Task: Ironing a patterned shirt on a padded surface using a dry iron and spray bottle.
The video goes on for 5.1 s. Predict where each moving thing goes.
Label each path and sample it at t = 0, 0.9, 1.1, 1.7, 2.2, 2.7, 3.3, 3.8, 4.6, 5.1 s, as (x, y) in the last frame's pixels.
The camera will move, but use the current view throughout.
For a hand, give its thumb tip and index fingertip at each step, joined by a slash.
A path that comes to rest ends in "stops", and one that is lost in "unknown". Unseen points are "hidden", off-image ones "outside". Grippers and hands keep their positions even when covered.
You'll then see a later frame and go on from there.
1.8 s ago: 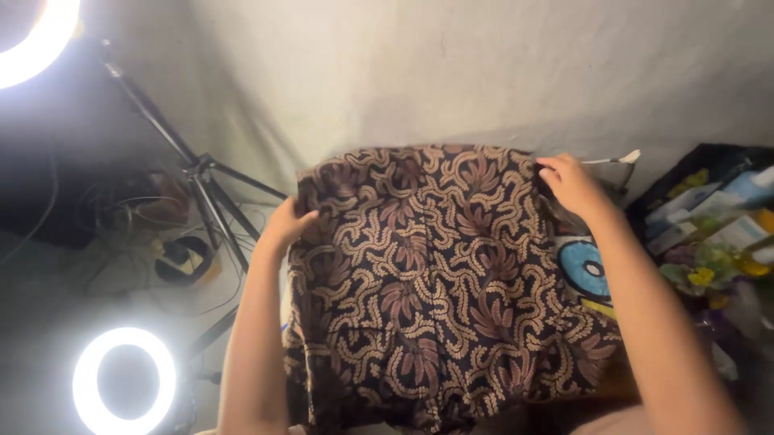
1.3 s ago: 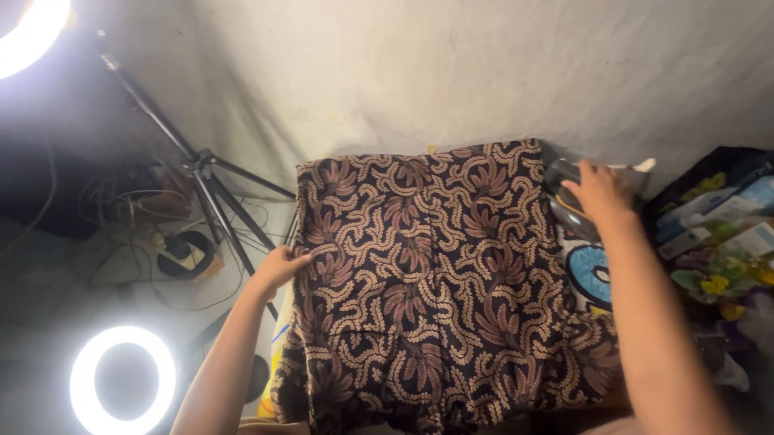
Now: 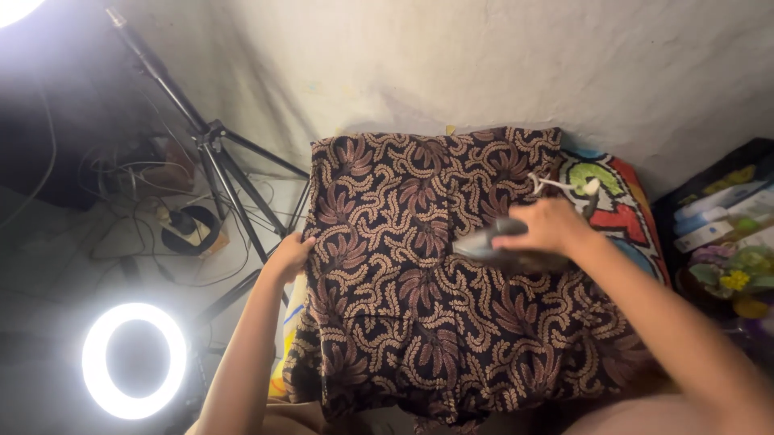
brown patterned batik shirt: (441, 272) (441, 272) (441, 272) (441, 272) (443, 273) (446, 277) (460, 311) (441, 300) (465, 306) (465, 318)
grey and silver dry iron: (520, 248) (387, 234) (391, 270) (652, 177) (702, 204) stops
left hand: (314, 237)/(313, 243) (299, 261)/(295, 275) (301, 253)/(296, 273) (319, 280)/(310, 283) (322, 268)/(310, 274) (331, 302)/(335, 294) (186, 400)/(225, 329) outside (340, 245)/(344, 247) (335, 241)/(346, 243)
right hand: (499, 247)/(515, 230) (372, 224)/(402, 208) (385, 259)/(408, 235) (602, 195)/(630, 183) (562, 236)/(577, 213) (595, 309)/(590, 279) (767, 307)/(727, 282) outside (667, 261)/(664, 246) (595, 318)/(588, 304)

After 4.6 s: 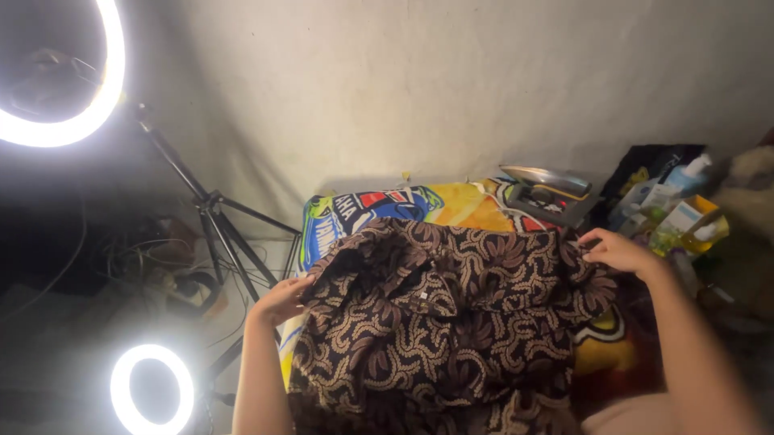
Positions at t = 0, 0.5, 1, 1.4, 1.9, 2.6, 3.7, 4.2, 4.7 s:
brown patterned batik shirt: (435, 326) (431, 331) (441, 301) (442, 296) (441, 301) (406, 249) (412, 260) (413, 259) (410, 239)
left hand: (313, 278)/(318, 282) (305, 271)/(317, 274) (308, 209)/(310, 207) (351, 254)/(328, 249) (343, 252)/(346, 255) (257, 150)/(263, 152) (295, 305)/(298, 308) (294, 320)/(299, 324) (284, 312)/(292, 312)
right hand: (582, 255)/(578, 244) (529, 309)/(522, 298) (534, 196)/(536, 173) (528, 266)/(563, 272) (545, 285)/(560, 263) (518, 120)/(520, 102) (519, 306)/(539, 267) (549, 292)/(547, 270) (565, 271)/(553, 248)

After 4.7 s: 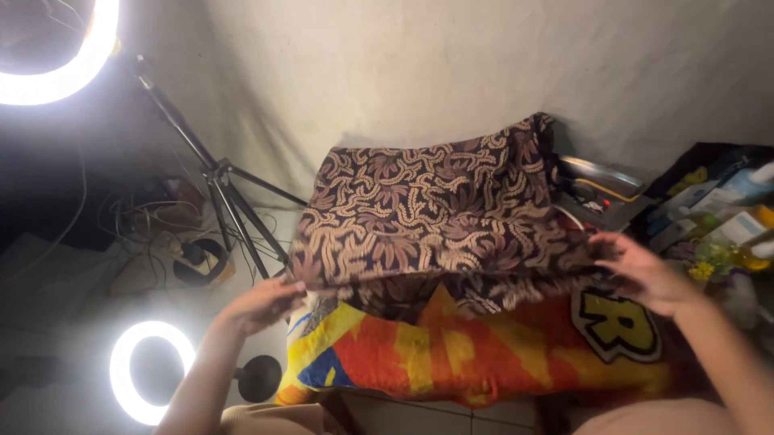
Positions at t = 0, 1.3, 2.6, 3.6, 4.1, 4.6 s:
brown patterned batik shirt: (435, 224) (438, 260) (431, 272) stops
purple spray bottle with white trigger: (724, 305) (724, 305) (740, 339) (677, 346) (572, 338) (734, 337)
left hand: (300, 292)/(307, 291) (443, 367)/(447, 348) (576, 299)/(598, 290) outside outside (493, 366)/(496, 358)
right hand: (603, 269)/(590, 243) (539, 311)/(544, 313) (728, 297)/(733, 275) (606, 325)/(596, 317) (530, 303)/(516, 294) (697, 299)/(681, 283)

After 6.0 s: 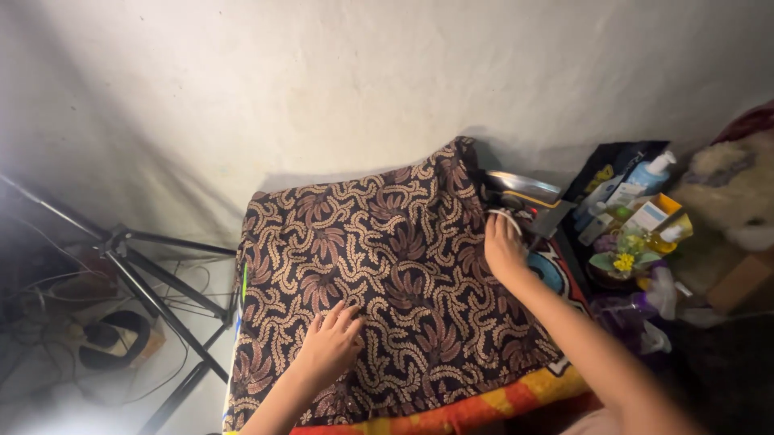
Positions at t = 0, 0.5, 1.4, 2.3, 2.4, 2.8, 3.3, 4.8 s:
grey and silver dry iron: (526, 203) (532, 194) (465, 322) (485, 350) (473, 334) (422, 299) (438, 337) (278, 304)
left hand: (360, 349)/(361, 317) (357, 358)/(356, 310) (356, 358)/(351, 310) (317, 344)/(302, 300) (291, 340)/(270, 303) (262, 340)/(236, 344) (263, 361)/(247, 359) (239, 387)/(227, 400)
right hand: (493, 235)/(493, 212) (522, 190)/(522, 186) (452, 318)/(465, 295) (486, 366)/(499, 338) (467, 337)/(486, 315) (401, 279)/(429, 273) (429, 338)/(451, 318) (266, 294)/(289, 271)

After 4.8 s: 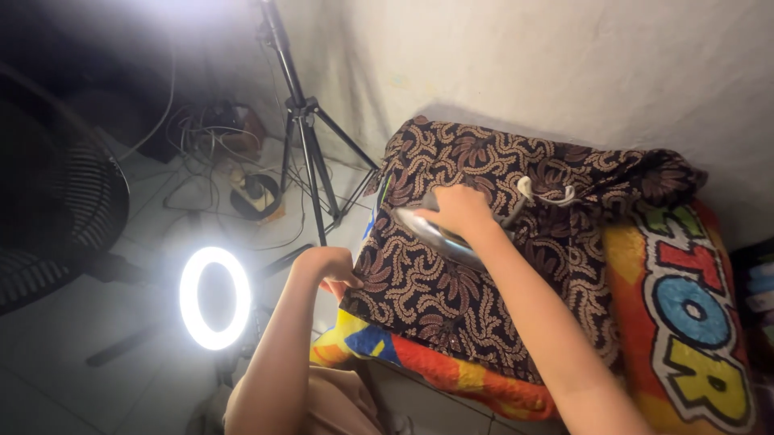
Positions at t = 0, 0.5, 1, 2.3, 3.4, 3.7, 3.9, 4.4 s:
brown patterned batik shirt: (490, 242) (490, 242) (490, 242) (486, 257) (516, 331) (499, 332) (523, 332) (509, 292)
grey and silver dry iron: (447, 232) (417, 267) (490, 316) outside stops
left hand: (360, 285)/(346, 290) (345, 253)/(338, 270) (369, 256)/(346, 258) (396, 237)/(378, 239) unknown
right hand: (416, 217)/(441, 205) (391, 270)/(406, 248) (471, 333)/(486, 311) (631, 269)/(674, 259) outside outside (666, 334)/(649, 316) (603, 247)/(604, 222)

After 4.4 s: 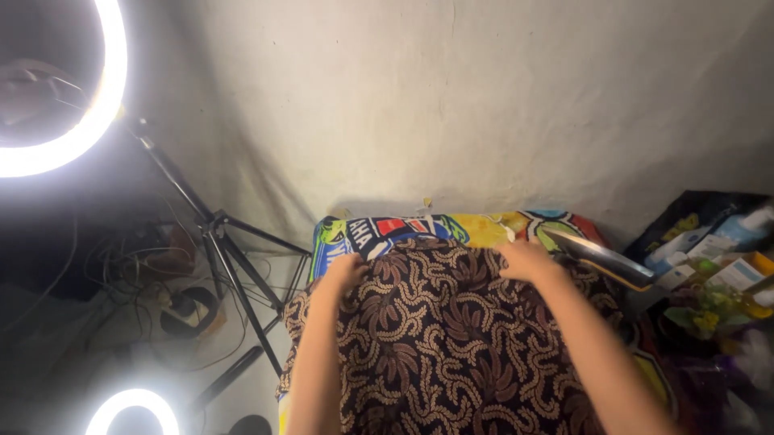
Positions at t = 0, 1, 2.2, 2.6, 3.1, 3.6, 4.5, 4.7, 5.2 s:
brown patterned batik shirt: (447, 338) (443, 321) (434, 336) (428, 337) (424, 334) (419, 331) (434, 323) (422, 324) (441, 338)
grey and silver dry iron: (599, 266) (599, 266) (599, 266) (599, 266) (599, 266) (599, 266) (639, 206) (625, 191) (569, 244)
left hand: (366, 267)/(360, 264) (326, 262)/(313, 255) (511, 289)/(514, 295) (498, 271)/(499, 272) (473, 273)/(479, 273) (475, 275)/(486, 272) (604, 328)/(594, 295) (600, 309)/(595, 298) (483, 293)/(486, 290)
right hand: (506, 273)/(501, 251) (517, 242)/(525, 231) (579, 270)/(583, 264) (557, 266)/(549, 273) (547, 312)/(547, 288) (552, 289)/(546, 263) (594, 202)/(608, 180) (583, 195)/(598, 168) (533, 250)/(541, 234)

